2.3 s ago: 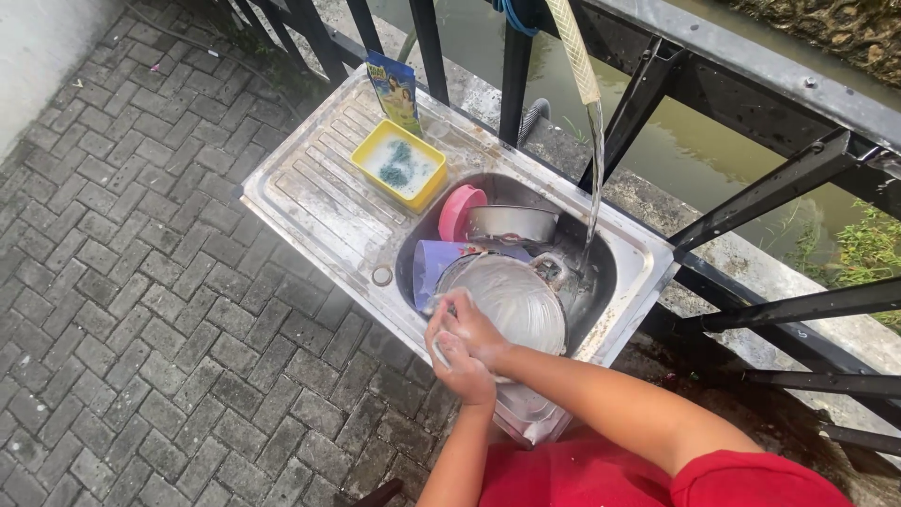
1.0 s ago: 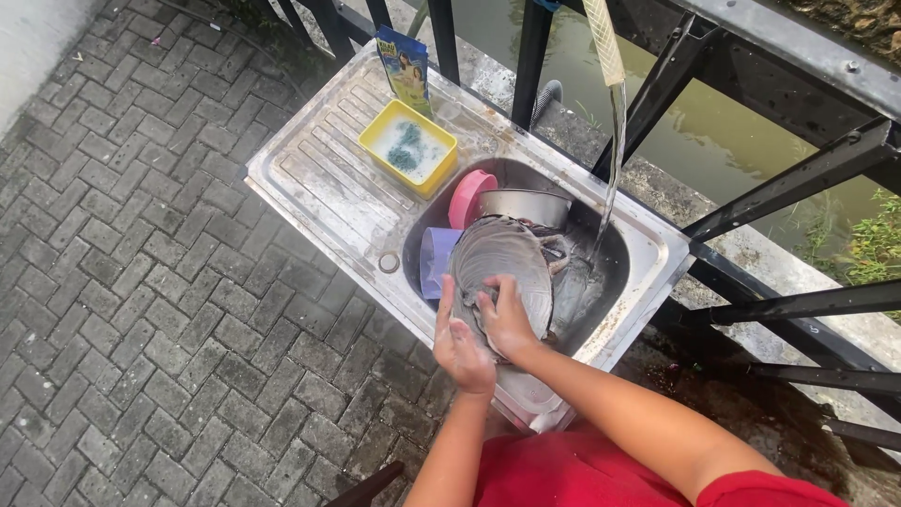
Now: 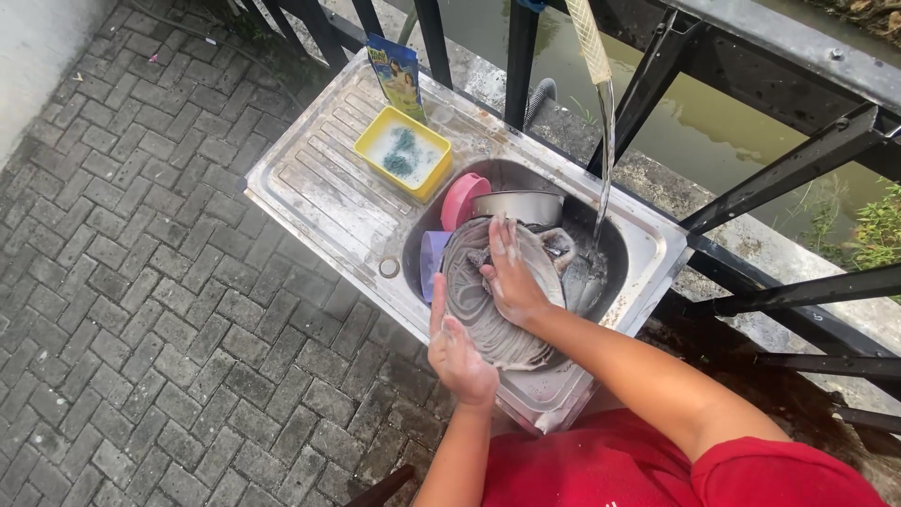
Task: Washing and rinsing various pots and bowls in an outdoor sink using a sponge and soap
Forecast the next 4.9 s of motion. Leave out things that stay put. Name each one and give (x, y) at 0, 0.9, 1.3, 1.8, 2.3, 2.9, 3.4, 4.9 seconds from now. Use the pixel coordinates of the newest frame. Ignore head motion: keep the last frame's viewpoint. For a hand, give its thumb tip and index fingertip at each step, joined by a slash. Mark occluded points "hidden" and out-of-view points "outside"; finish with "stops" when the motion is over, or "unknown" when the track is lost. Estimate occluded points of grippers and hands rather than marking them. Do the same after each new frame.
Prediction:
two-handled metal wok: (498, 296) (493, 300) (468, 294) (492, 281) (494, 279) (496, 281) (495, 282) (522, 286)
steel wool scourer: hidden hidden (578, 233) (580, 198) (573, 219) (583, 212) (595, 211) (421, 158)
left hand: (444, 321)/(432, 288) (432, 324)/(447, 316) (405, 321)/(397, 294) (429, 308)/(427, 284) (436, 309)/(442, 288) (443, 305)/(445, 280) (443, 305)/(453, 285) (469, 279)/(468, 263)
right hand: (472, 279)/(472, 239) (493, 227)/(473, 199) (580, 199)/(565, 203) (574, 202)/(577, 197) (574, 190)/(575, 210) (601, 185)/(583, 193) (589, 195)/(601, 188) (527, 127)/(518, 134)

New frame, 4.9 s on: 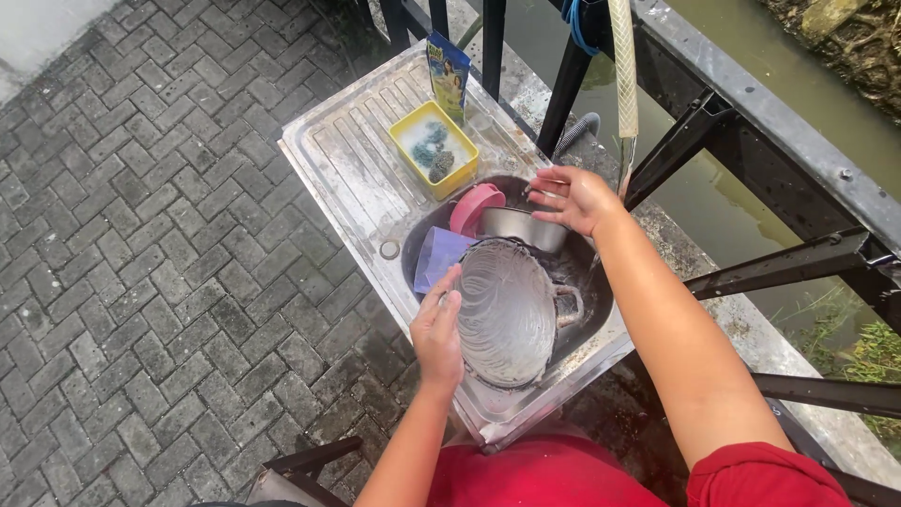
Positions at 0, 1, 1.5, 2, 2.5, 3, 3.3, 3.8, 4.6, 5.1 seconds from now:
two-handled metal wok: (504, 313) (566, 286) (600, 297) (613, 311) (607, 304) (573, 242) (536, 198) (551, 210) (554, 201) (498, 190)
left hand: (457, 293)/(460, 277) (478, 287)/(479, 286) (508, 298)/(509, 305) (601, 271)/(575, 258) (593, 264)/(585, 254) (572, 234)/(562, 178) (558, 223)/(542, 179) (597, 226)/(572, 196) (617, 231)/(603, 207) (465, 200)/(475, 204)
right hand: (553, 164)/(543, 168) (629, 238)/(639, 242) (669, 253)/(675, 250) (683, 267)/(690, 261) (680, 261)/(689, 249) (652, 238)/(656, 237) (614, 224)/(618, 225) (633, 226)/(630, 233) (611, 173)/(612, 185) (591, 182)/(585, 196)

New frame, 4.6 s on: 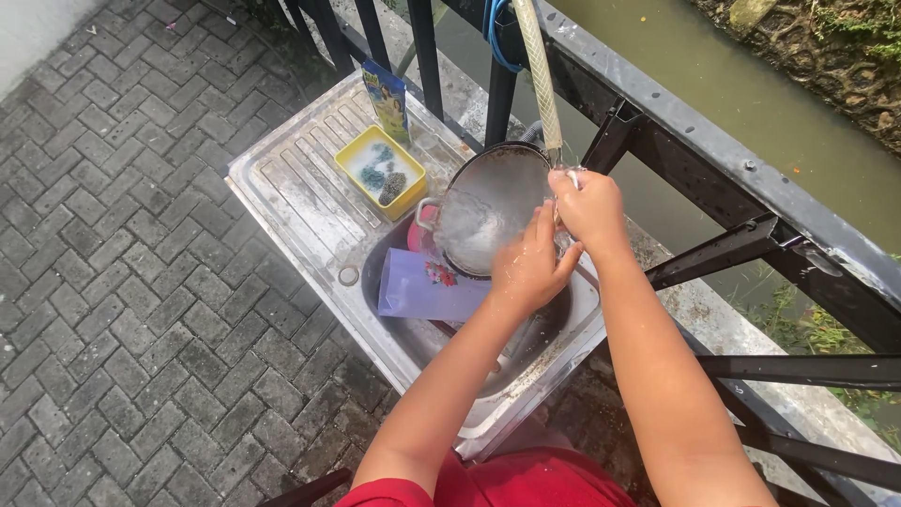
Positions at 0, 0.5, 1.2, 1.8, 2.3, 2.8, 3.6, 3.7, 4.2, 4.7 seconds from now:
two-handled metal wok: (501, 211) (441, 208) (542, 243) (540, 243) (351, 288) outside outside outside hidden hidden
round stainless steel pot: (481, 241) (481, 241) (481, 241) (481, 241) (481, 241) (481, 241) (481, 241) (481, 241) (481, 241) (491, 257)
left hand: (561, 237)/(547, 214) (407, 222)/(419, 225) (471, 257)/(487, 252) (474, 256)/(481, 256) (335, 365)/(331, 349) outside (258, 448)/(269, 429) (308, 375)/(317, 360) (472, 275)/(441, 251) (550, 256)/(540, 250)
right hand: (550, 180)/(554, 191) (534, 190)/(530, 204) (621, 204)/(616, 206) (610, 204)/(618, 234) (362, 211)/(371, 215) outside/(224, 503) (315, 282)/(309, 276) (393, 237)/(390, 232) (587, 231)/(583, 236) (544, 221)/(533, 218)

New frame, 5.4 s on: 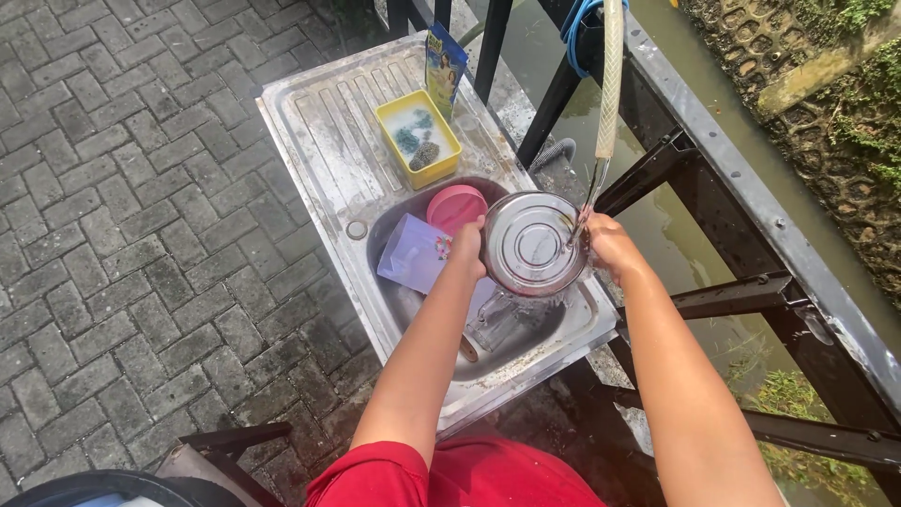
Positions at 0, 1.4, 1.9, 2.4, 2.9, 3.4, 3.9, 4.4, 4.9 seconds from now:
round stainless steel pot: (534, 244) (538, 225) (542, 200) (523, 229) (534, 239) (450, 211) (141, 360) outside outside
left hand: (489, 214)/(493, 223) (504, 212)/(502, 187) (493, 215)/(499, 181) (484, 242)/(469, 220) (498, 254)/(495, 253) (427, 205)/(443, 201) (138, 358)/(174, 332) outside (167, 316)/(180, 302)
right hand: (572, 209)/(572, 213) (556, 238)/(539, 217) (563, 246)/(578, 234) (564, 223)/(578, 217) (572, 244)/(577, 215) (488, 225)/(466, 198) (211, 346)/(201, 281) outside/(93, 470) (257, 254)/(262, 238)

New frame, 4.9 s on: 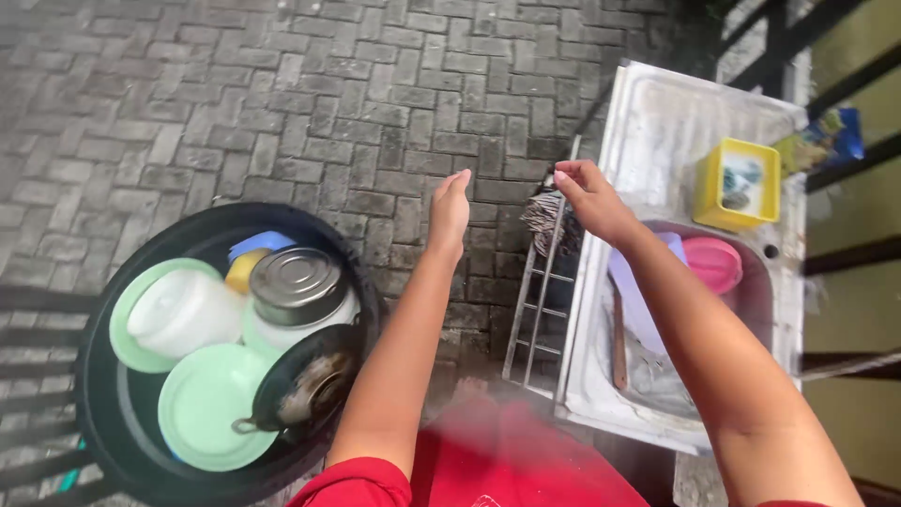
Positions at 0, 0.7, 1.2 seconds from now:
left hand: (470, 177)/(472, 173) (660, 381)/(669, 366) (713, 383)/(703, 384)
right hand: (555, 181)/(558, 172) (743, 390)/(732, 386) (740, 376)/(731, 370)

